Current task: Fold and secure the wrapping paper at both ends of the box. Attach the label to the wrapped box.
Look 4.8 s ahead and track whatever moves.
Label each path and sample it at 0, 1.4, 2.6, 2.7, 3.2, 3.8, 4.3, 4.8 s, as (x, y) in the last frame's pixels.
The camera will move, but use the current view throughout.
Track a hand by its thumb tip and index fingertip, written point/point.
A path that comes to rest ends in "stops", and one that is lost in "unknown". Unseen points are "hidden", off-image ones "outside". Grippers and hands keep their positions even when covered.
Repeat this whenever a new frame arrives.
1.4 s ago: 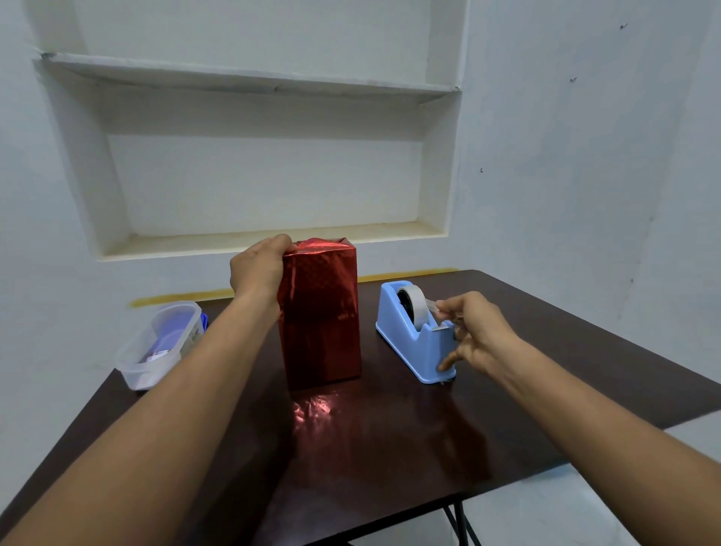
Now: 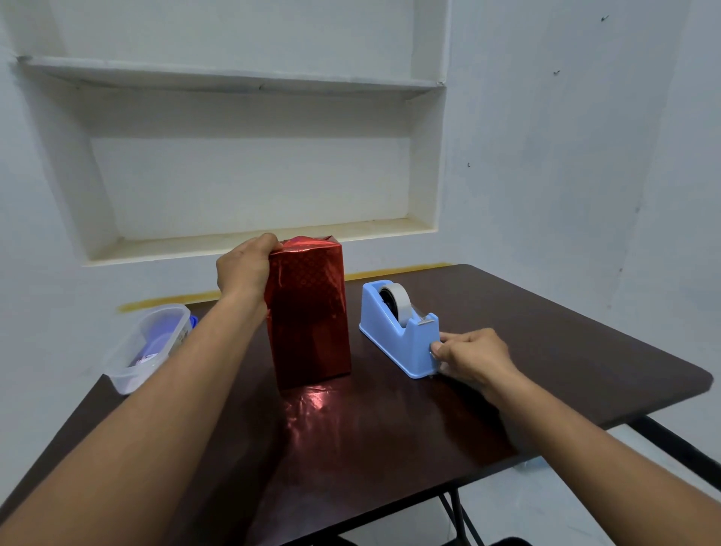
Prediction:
left hand: (281, 246)/(276, 253) (279, 245)/(281, 252) (280, 249)/(284, 246) (280, 237)/(282, 247) (261, 243)/(257, 247) (282, 228)/(268, 247) (289, 245)/(271, 217) (274, 296)/(278, 289)
right hand: (434, 352)/(431, 356) (290, 226)/(286, 228) (299, 248)/(290, 236) (302, 248)/(289, 233) (313, 243)/(292, 235) (301, 237)/(299, 243) (326, 206)/(313, 197) (320, 287)/(310, 280)

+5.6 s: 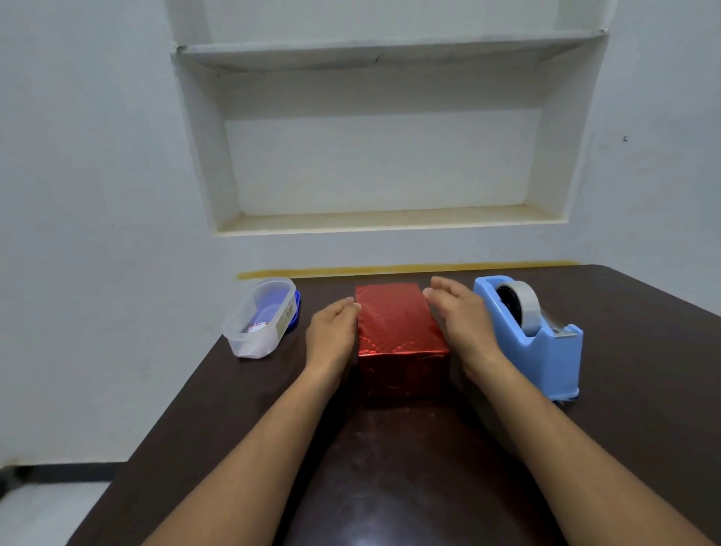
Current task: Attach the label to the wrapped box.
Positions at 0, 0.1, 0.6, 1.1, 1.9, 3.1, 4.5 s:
white patterned gift label: hidden hidden hidden (247, 318) (259, 287) (211, 294) (175, 313)
left hand: (358, 310)/(367, 319) (348, 298)/(356, 288) (252, 311)/(265, 302) (260, 322)/(262, 313) (281, 291)/(289, 277) (270, 298)/(277, 290) (222, 301)/(228, 291)
right hand: (421, 288)/(425, 277) (419, 279)/(416, 265) (280, 314)/(273, 298) (294, 328)/(288, 313) (291, 279)/(280, 275) (277, 295)/(267, 284) (303, 300)/(285, 297)

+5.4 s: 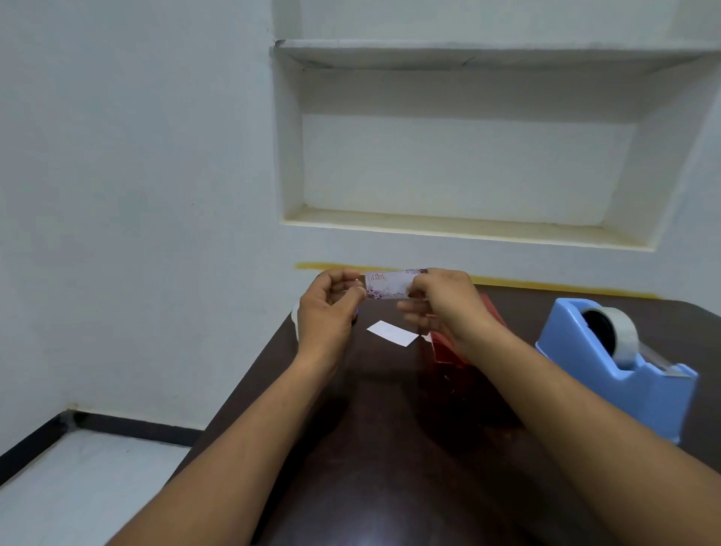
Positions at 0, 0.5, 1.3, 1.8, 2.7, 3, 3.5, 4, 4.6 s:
clear plastic container: (297, 321) (297, 321) (297, 321) (297, 321) (297, 321) (327, 314) (315, 301) (308, 292) (341, 262)
blue oval lid: (357, 299) (357, 299) (357, 299) (357, 299) (357, 299) (357, 299) (337, 302) (334, 291) (353, 244)
white patterned gift label: (392, 284) (449, 279) (464, 304) (458, 306) (465, 303) stops
left hand: (357, 290)/(356, 277) (431, 281)/(421, 282) (456, 304)/(430, 305) (453, 297)/(423, 287) (401, 282)/(409, 290) (318, 283)/(317, 279) (297, 278)/(293, 285) (296, 253)/(293, 274) (325, 202)/(333, 233)
right hand: (414, 292)/(411, 289) (468, 282)/(472, 283) (472, 303)/(489, 302) (471, 300)/(482, 294) (476, 275)/(463, 266) (392, 280)/(382, 284) (351, 288)/(357, 293) (336, 291)/(342, 290) (335, 227)/(348, 210)

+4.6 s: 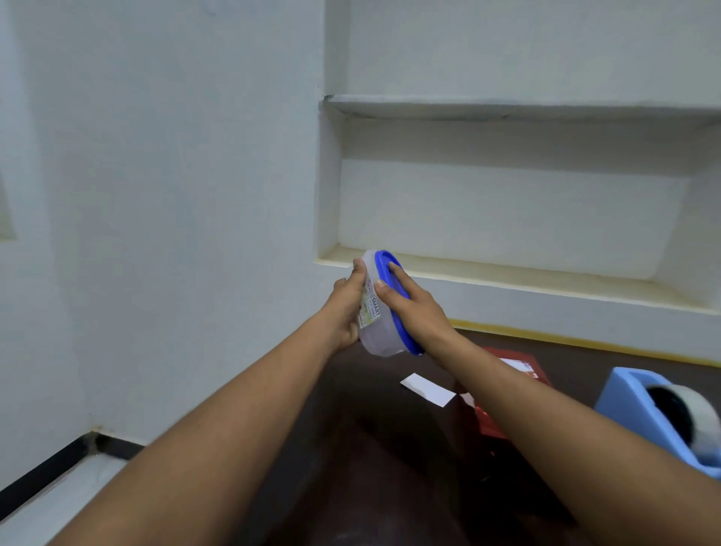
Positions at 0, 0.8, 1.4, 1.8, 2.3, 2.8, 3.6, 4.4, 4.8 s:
clear plastic container: (377, 310) (483, 286) (499, 315) (501, 328) hidden hidden (379, 349) (367, 348) (369, 346)
blue oval lid: (398, 302) (516, 278) (545, 286) (542, 294) (548, 281) (537, 272) (384, 317) (377, 322) (370, 321)
left hand: (367, 252)/(371, 279) (492, 221)/(487, 227) (555, 228)/(543, 249) (551, 189)/(536, 244) (533, 202)/(524, 269) (506, 220)/(507, 283) (366, 318)/(372, 325) (366, 296)/(372, 292) (535, 305)/(539, 309)
right hand: (376, 279)/(389, 259) (498, 248)/(502, 220) (584, 219)/(529, 247) (597, 206)/(539, 261) (612, 227)/(557, 287) (590, 243)/(546, 300) (400, 326)/(400, 336) (402, 316)/(403, 320) (552, 319)/(544, 314)

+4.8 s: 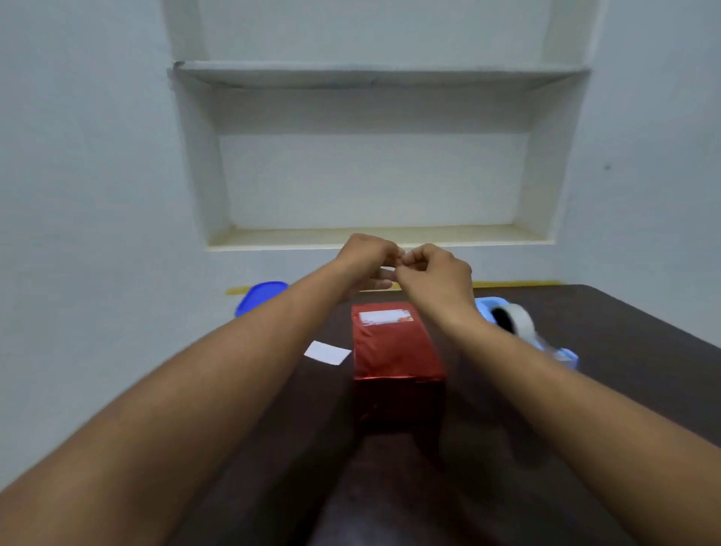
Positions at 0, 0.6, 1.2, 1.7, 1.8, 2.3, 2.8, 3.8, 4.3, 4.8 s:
red foil-wrapped box: (397, 360) (397, 360) (397, 360) (397, 360) (397, 360) (397, 360) (394, 356) (429, 323) (436, 322) (436, 322)
light blue tape dispenser: (520, 330) (507, 361) outside outside outside stops
white label backing paper: (327, 352) (327, 352) (327, 352) (327, 352) (327, 352) (327, 352) (327, 352) (327, 352) (358, 329) (493, 280)
left hand: (396, 258)/(402, 260) (514, 294)/(497, 307) outside outside outside (500, 272)/(503, 278) (370, 346)/(381, 349) (346, 325)/(344, 330) (346, 336)/(350, 334) (478, 270)/(482, 270)
right hand: (403, 268)/(398, 264) (524, 386)/(556, 375) outside outside outside (560, 308)/(558, 301) (416, 342)/(409, 346) (452, 296)/(444, 282) (420, 324)/(405, 308) (497, 284)/(492, 274)

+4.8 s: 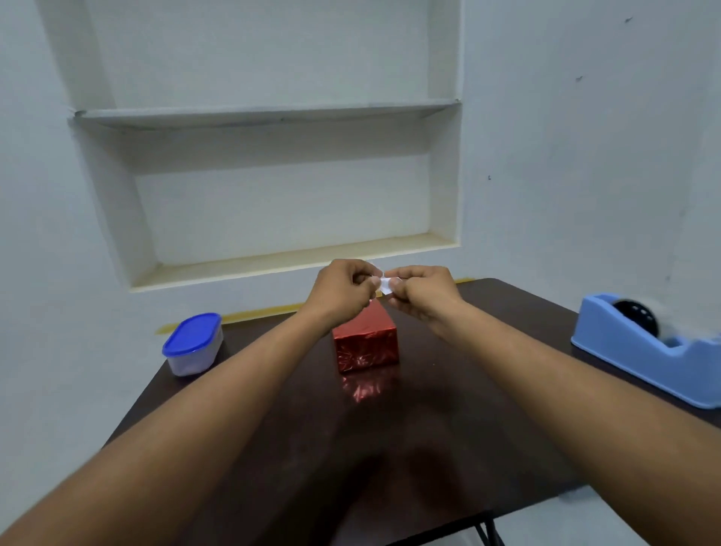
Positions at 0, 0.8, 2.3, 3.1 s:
white label backing paper: (385, 285) (446, 176) outside hidden
left hand: (374, 278)/(378, 278) (436, 199)/(437, 195) (696, 199)/(703, 195) (636, 256)/(639, 249)
right hand: (392, 288)/(385, 280) (442, 213)/(440, 199) (712, 207)/(700, 199) (641, 251)/(639, 251)

